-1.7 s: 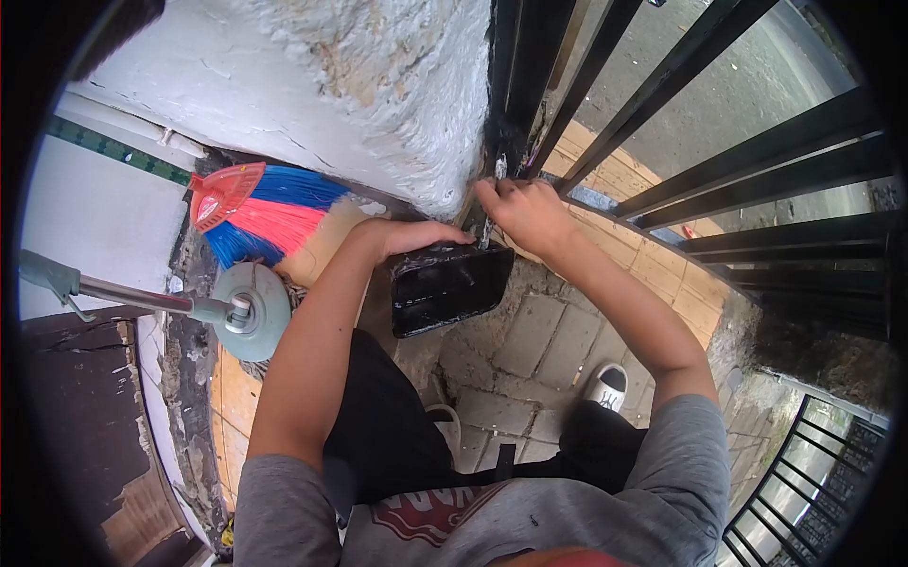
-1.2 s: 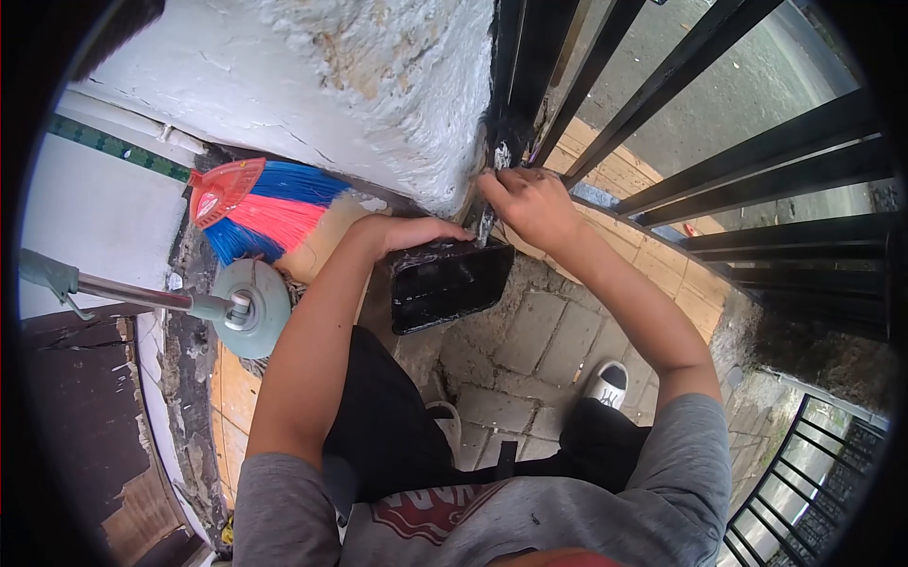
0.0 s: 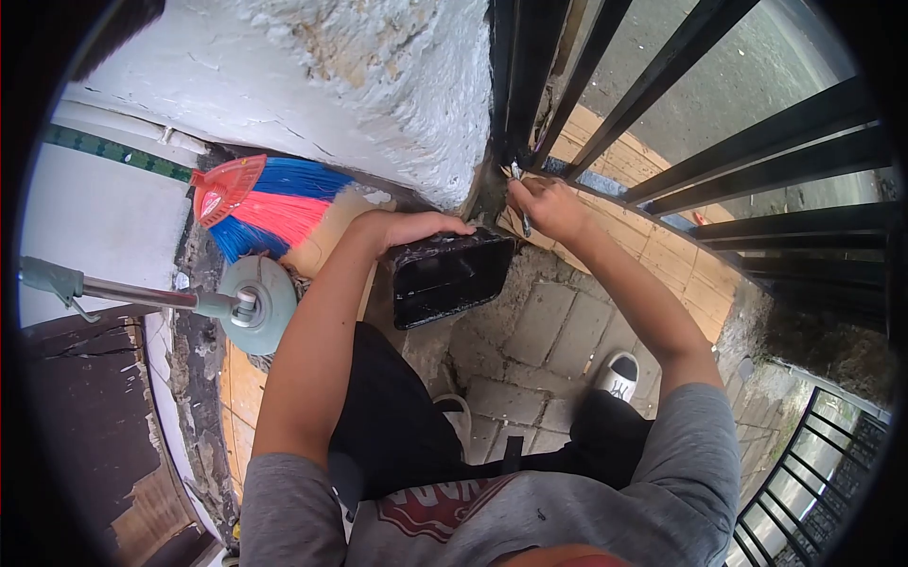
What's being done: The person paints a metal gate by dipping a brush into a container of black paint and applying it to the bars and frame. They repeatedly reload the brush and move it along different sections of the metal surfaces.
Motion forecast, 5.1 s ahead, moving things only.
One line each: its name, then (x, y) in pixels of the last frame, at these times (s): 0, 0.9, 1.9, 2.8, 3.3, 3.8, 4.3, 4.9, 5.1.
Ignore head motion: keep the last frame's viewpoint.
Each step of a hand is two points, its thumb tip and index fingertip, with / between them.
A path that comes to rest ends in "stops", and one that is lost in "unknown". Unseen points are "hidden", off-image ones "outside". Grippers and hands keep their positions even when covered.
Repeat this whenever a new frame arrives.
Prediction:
black plastic paint container: (450, 278) (450, 278) (453, 281) (457, 276) (458, 277) (460, 278) (459, 279) (513, 236) (534, 231)
paintbrush: (515, 184) (506, 184) (514, 183) (521, 188) (515, 185) (514, 181) (512, 182) (602, 293) (590, 250)
left hand: (472, 232)/(461, 256) (470, 232)/(462, 254) (482, 234)/(472, 257) (488, 233)/(469, 257) (490, 233)/(471, 256) (489, 234)/(474, 256) (489, 232)/(473, 251) (514, 185)/(523, 219) (530, 178)/(547, 210)
right hand: (521, 200)/(516, 190) (508, 198)/(503, 185) (510, 206)/(503, 195) (518, 210)/(519, 206) (509, 205)/(508, 202) (507, 204)/(507, 196) (508, 203)/(506, 199) (605, 297)/(604, 288) (588, 267)/(593, 235)

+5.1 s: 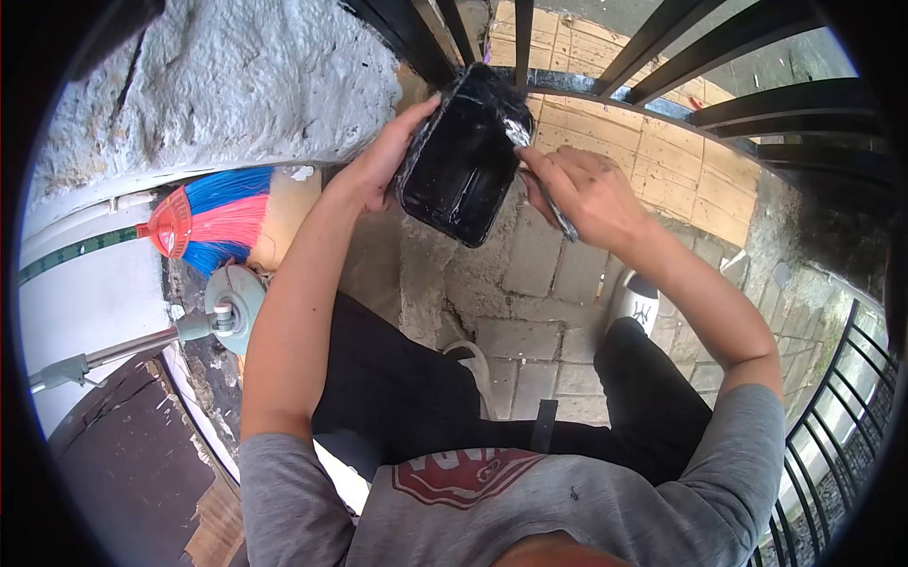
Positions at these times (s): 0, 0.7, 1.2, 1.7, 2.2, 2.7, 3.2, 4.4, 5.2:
black plastic paint container: (464, 156) (474, 153) (471, 146) (436, 232) (420, 237) (416, 238) (417, 235) (418, 232) (437, 238)
paintbrush: (531, 162) (522, 139) (528, 190) (495, 137) (448, 111) (461, 111) (484, 114) (547, 121) (623, 131)
left hand: (437, 99)/(478, 127) (442, 103)/(482, 127) (415, 103)/(468, 111) (447, 183)/(443, 213) (435, 188)/(427, 218) (436, 190)/(425, 221) (437, 187)/(423, 215) (437, 184)/(426, 214) (454, 185)/(447, 212)
right hand: (538, 182)/(525, 143) (516, 148)/(514, 129) (516, 185)/(505, 200) (512, 160)/(491, 121) (452, 130)/(452, 123) (458, 131)/(456, 112) (489, 131)/(483, 106) (549, 139)/(546, 118) (632, 149)/(626, 122)

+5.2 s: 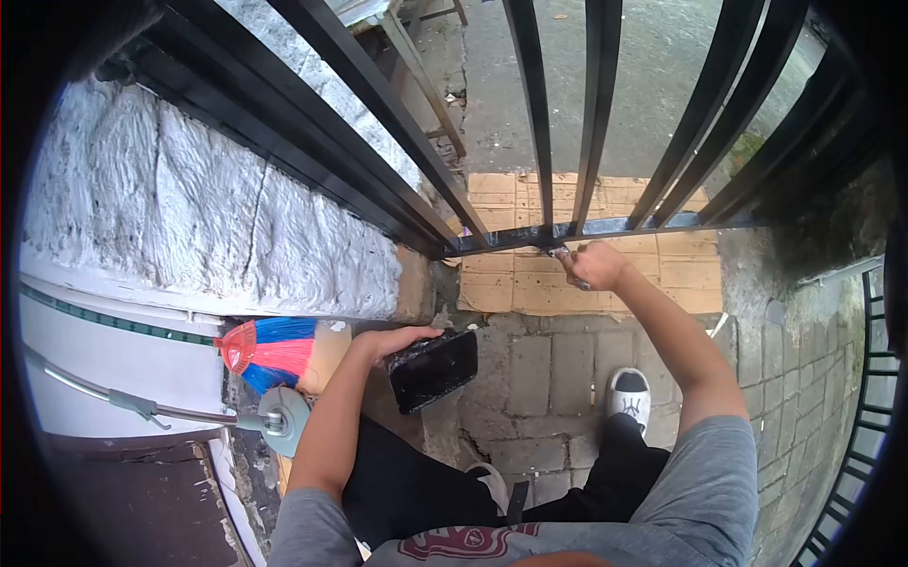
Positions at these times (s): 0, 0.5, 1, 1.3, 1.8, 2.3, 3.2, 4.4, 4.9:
black plastic paint container: (433, 370) (454, 353) (445, 360) (451, 357) (468, 354) (468, 357) (453, 369) (340, 301) hidden
paintbrush: (565, 261) (502, 236) (435, 132) (364, 48) outside outside (189, 142) hidden hidden
left hand: (439, 330)/(440, 352) (453, 310)/(461, 332) (449, 322)/(450, 339) (457, 323)/(455, 337) (471, 323)/(468, 325) (470, 322)/(469, 322) (446, 335)/(456, 333) (256, 260)/(327, 233) unknown
right hand: (574, 273)/(567, 253) (505, 252)/(509, 230) (464, 144)/(427, 114) (395, 83)/(347, 33) outside (165, 9)/(148, 8) (184, 127)/(182, 122) unknown

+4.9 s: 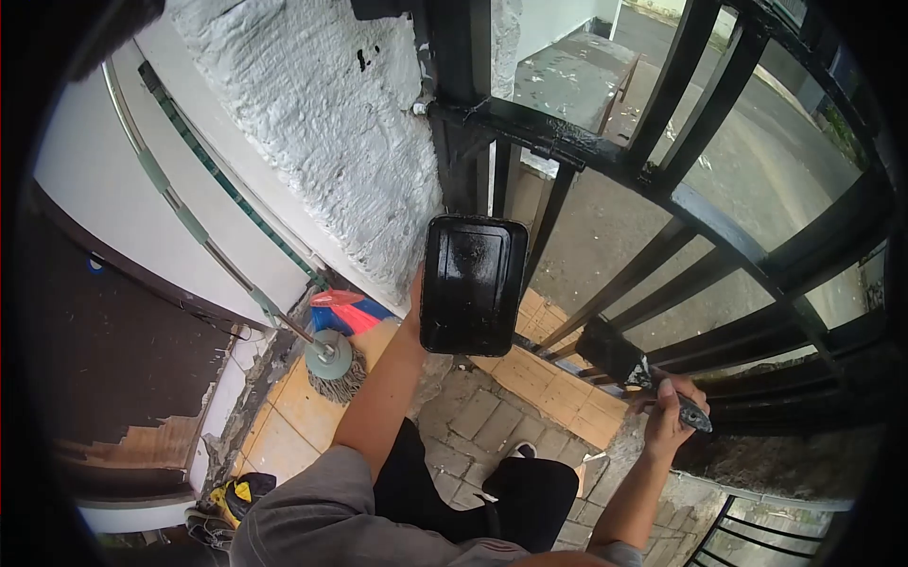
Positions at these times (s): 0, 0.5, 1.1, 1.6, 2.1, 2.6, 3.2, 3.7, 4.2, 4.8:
black plastic paint container: (472, 285) (464, 253) (453, 251) (437, 265) (274, 426) (231, 422) (231, 417) (232, 413) (244, 383) (255, 391)
paintbrush: (645, 376) (616, 385) (592, 513) (607, 521) (604, 455) (476, 218) (455, 220) (441, 189) (457, 197) (457, 224)
left hand: (430, 253)/(490, 243) (410, 223)/(481, 210) (408, 217)/(475, 210) (394, 221)/(458, 215) (234, 328)/(344, 315) (179, 312)/(268, 308) (192, 290)/(266, 296) (195, 293)/(262, 298) (210, 293)/(271, 298) (223, 309)/(282, 313)
right hand: (660, 385)/(655, 382) (627, 389)/(618, 386) (594, 512)/(587, 508) (608, 525)/(606, 519) (614, 444)/(592, 452) (468, 270)/(478, 209) (439, 267)/(452, 208) (428, 247)/(443, 169) (430, 251)/(473, 185) (435, 277)/(461, 224)

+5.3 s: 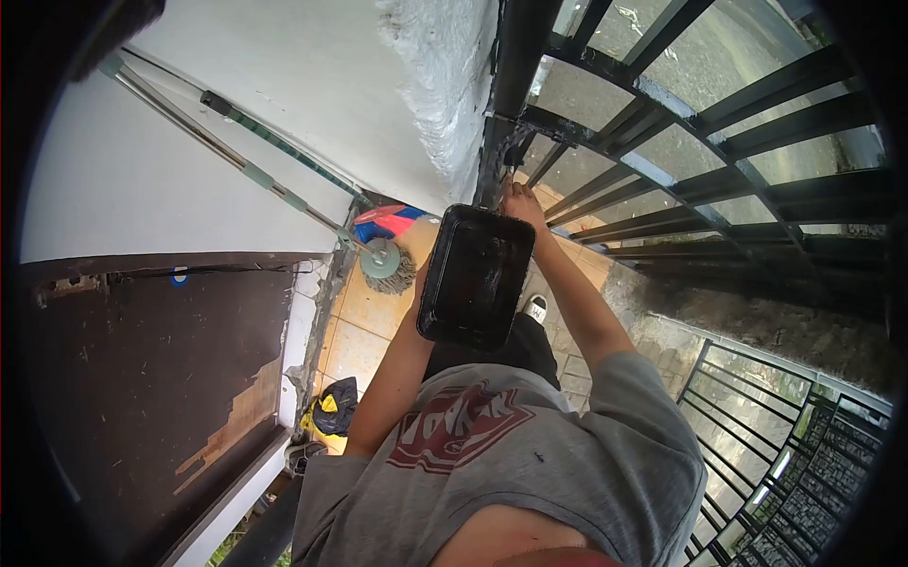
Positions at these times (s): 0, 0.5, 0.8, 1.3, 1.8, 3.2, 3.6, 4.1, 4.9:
paintbrush: (509, 173) (514, 172) (519, 169) (507, 175) (517, 192) hidden hidden hidden (563, 255)
right hand: (501, 202)/(511, 173) (514, 193)/(514, 166) (516, 179)/(520, 163) (501, 182)/(503, 170) (536, 180)/(527, 183) (491, 221)/(495, 208) (472, 200)/(481, 193) (471, 185)/(478, 172) (559, 263)/(562, 254)

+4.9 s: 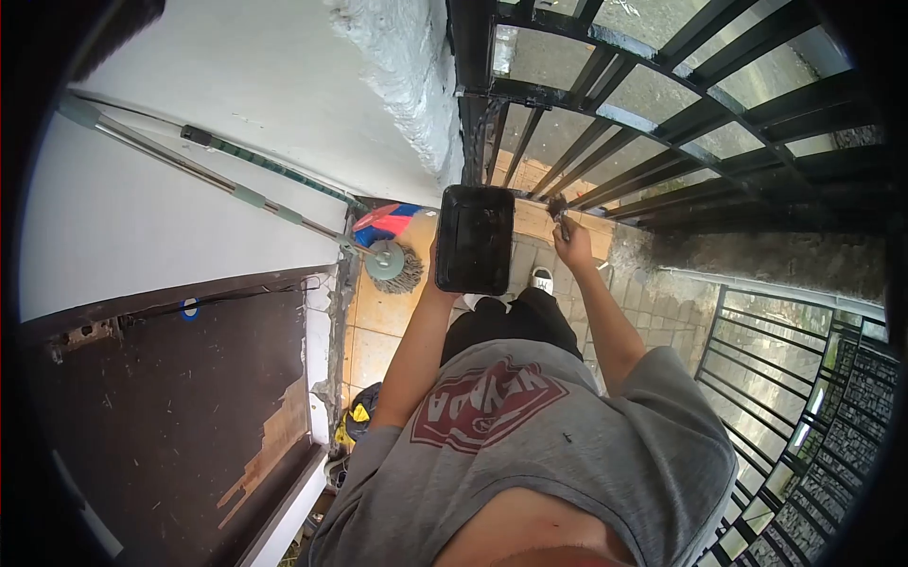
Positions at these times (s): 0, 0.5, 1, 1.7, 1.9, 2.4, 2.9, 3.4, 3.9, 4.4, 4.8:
black plastic paint container: (474, 240) (470, 217) (455, 297) (474, 304) (480, 287) (485, 273) (470, 268) (444, 267) (445, 269) (447, 280) (444, 279)
paintbrush: (560, 218) (621, 262) (519, 151) (522, 149) (518, 173) (524, 276) (540, 287) (502, 281) (537, 177) (499, 162) (514, 147)
left hand: (451, 223)/(471, 215) (449, 212)/(472, 203) (427, 296)/(448, 271) (442, 306)/(460, 275) (441, 295)/(463, 267) (436, 278)/(457, 255) (406, 285)/(426, 243) (381, 288)/(403, 234) (401, 291)/(426, 256) (406, 295)/(428, 265) (403, 295)/(425, 264)
right hand: (558, 227)/(559, 218) (621, 272)/(624, 264) (519, 174)/(516, 152) (525, 169)/(524, 143) (527, 181)/(517, 166) (544, 296)/(517, 276) (547, 287)/(532, 289) (535, 245)/(509, 262) (549, 188)/(540, 172) (509, 183)/(497, 157) (513, 176)/(506, 147)

